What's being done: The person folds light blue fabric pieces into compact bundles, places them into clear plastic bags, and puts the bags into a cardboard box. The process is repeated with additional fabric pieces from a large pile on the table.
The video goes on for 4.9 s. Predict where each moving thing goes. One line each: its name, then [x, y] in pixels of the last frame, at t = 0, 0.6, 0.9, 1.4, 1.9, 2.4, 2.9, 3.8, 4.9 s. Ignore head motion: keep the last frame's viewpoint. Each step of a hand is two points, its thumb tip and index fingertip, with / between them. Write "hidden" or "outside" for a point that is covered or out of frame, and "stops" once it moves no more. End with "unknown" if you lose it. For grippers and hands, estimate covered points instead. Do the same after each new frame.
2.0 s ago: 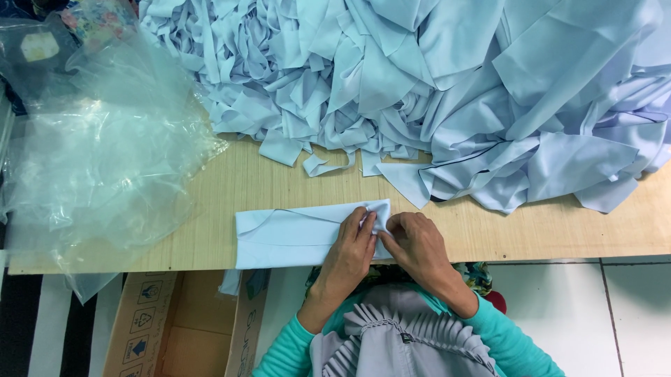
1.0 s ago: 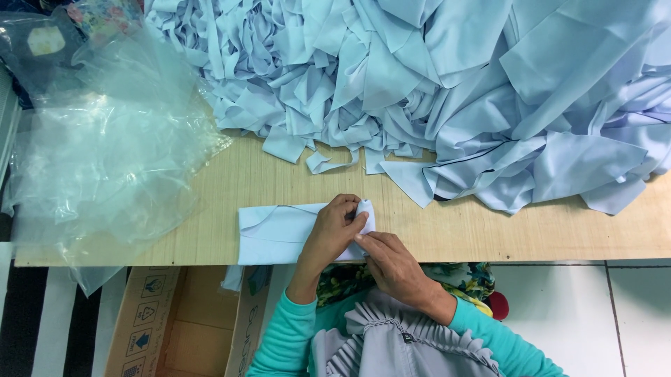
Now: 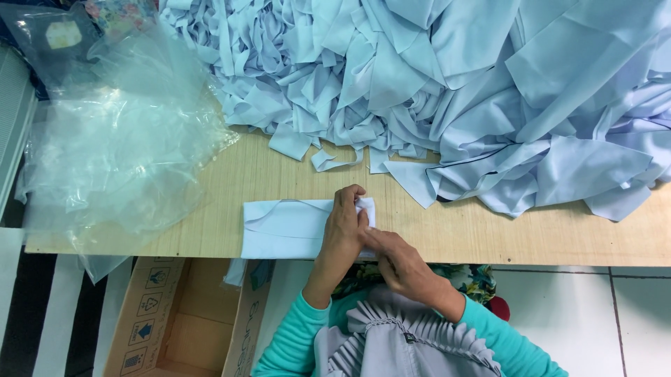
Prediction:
folded light blue fabric piece: [307, 228] [307, 233] [304, 234] [312, 235] [309, 231] [311, 227] [306, 228] [303, 218] [299, 216]
left hand: [363, 212]/[361, 190] [360, 220]/[355, 197] [360, 221]/[355, 204] [255, 216]/[243, 226] [269, 188]/[262, 183] [281, 187]/[292, 170] [330, 234]/[339, 216] [318, 222]/[326, 210] [308, 263]/[300, 250]
right hand: [383, 251]/[366, 228] [376, 219]/[359, 220] [375, 219]/[357, 219] [368, 226]/[359, 224] [372, 255]/[360, 250] [349, 263]/[336, 256] [354, 265]/[342, 254] [342, 242]/[332, 238] [345, 240]/[330, 229]

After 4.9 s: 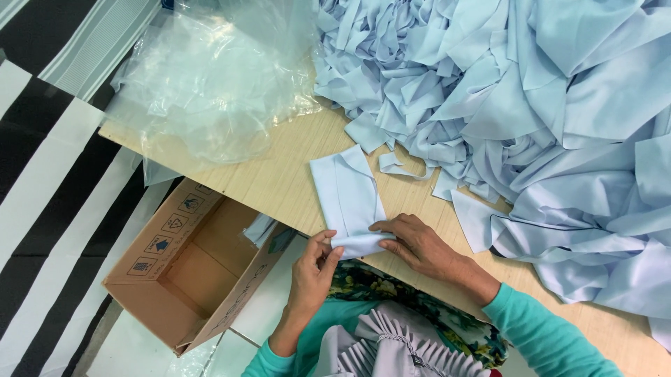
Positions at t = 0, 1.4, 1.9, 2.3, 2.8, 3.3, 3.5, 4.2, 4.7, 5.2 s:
folded light blue fabric piece: [349, 203] [350, 200] [350, 201] [349, 200] [349, 200] [350, 199] [351, 199] [350, 197] [347, 192] [345, 190]
left hand: [339, 250]/[334, 235] [373, 246]/[369, 221] [371, 245]/[377, 232] [373, 246]/[379, 226] [375, 242]/[378, 223] [373, 242]/[376, 225] [374, 241]/[377, 222] [356, 242]/[353, 225] [338, 222]/[337, 204] [333, 212]/[337, 205]
right hand: [384, 244]/[373, 228] [387, 203]/[375, 203] [384, 210]/[379, 214] [371, 215]/[373, 214] [380, 210]/[362, 201] [381, 213]/[372, 205] [387, 246]/[387, 226] [387, 229]/[382, 218] [379, 208]/[370, 194] [373, 201]/[367, 190]

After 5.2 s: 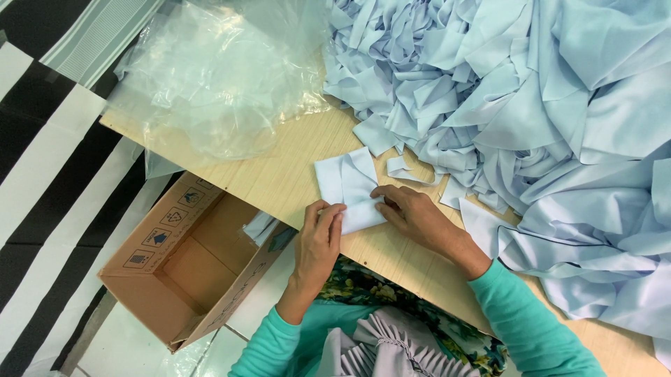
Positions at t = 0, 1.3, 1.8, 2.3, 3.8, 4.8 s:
folded light blue fabric piece: [351, 193] [368, 226] [368, 233] [367, 231] stops
left hand: [338, 215]/[342, 207] [371, 265]/[383, 247] [372, 275]/[384, 258] [370, 272]/[381, 257] [375, 273]/[383, 256] [371, 247]/[373, 227]
right hand: [380, 206]/[374, 193] [397, 196]/[386, 182] [364, 197]/[365, 194] [362, 196]/[361, 193] [392, 258]/[387, 230] [390, 240]/[393, 232]

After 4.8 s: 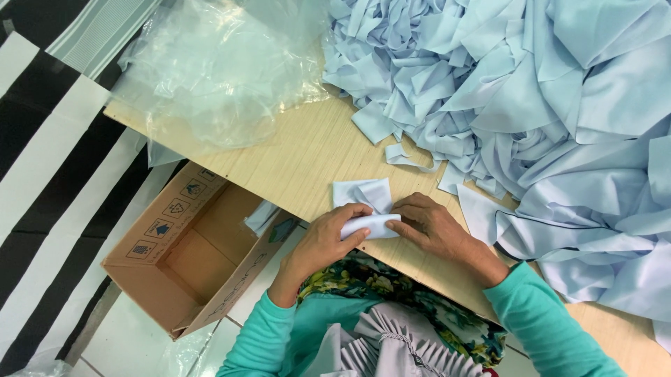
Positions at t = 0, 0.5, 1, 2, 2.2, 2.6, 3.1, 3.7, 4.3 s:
folded light blue fabric piece: [365, 212] [365, 208] [367, 207] [366, 202] [367, 201] [364, 194] [359, 191] [347, 205] [332, 199]
left hand: [368, 230]/[370, 212] [366, 220]/[368, 205] [367, 217]/[369, 206] [370, 230]/[370, 209] [365, 225]/[366, 204] [349, 202]/[345, 185] [329, 188]/[325, 173] [341, 214]/[338, 204] [338, 207]/[319, 187]
right hand: [386, 224]/[390, 217] [384, 219]/[389, 212] [388, 219]/[388, 206] [380, 234]/[379, 207] [384, 223]/[381, 202] [384, 196]/[386, 178] [379, 182]/[383, 177] [368, 205]/[373, 205] [342, 212]/[355, 174]

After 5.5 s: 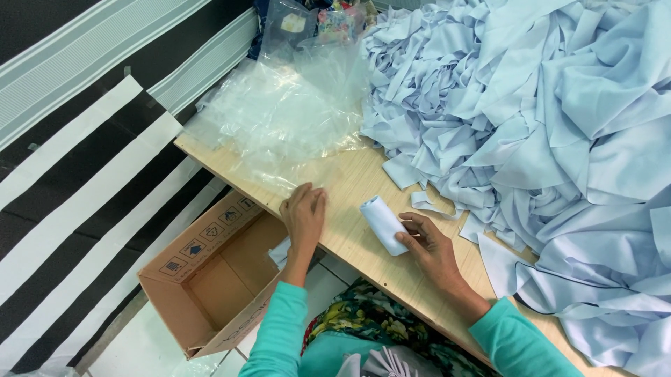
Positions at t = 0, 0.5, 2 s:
folded light blue fabric piece: [385, 225] [389, 225] [408, 219]
clear plastic bag: [288, 165] [311, 196] [309, 222]
left hand: [325, 193]/[322, 192] [346, 226]/[346, 220] [352, 228]/[355, 222]
right hand: [399, 235]/[401, 215] [403, 231]/[403, 215] [427, 218]/[426, 209]

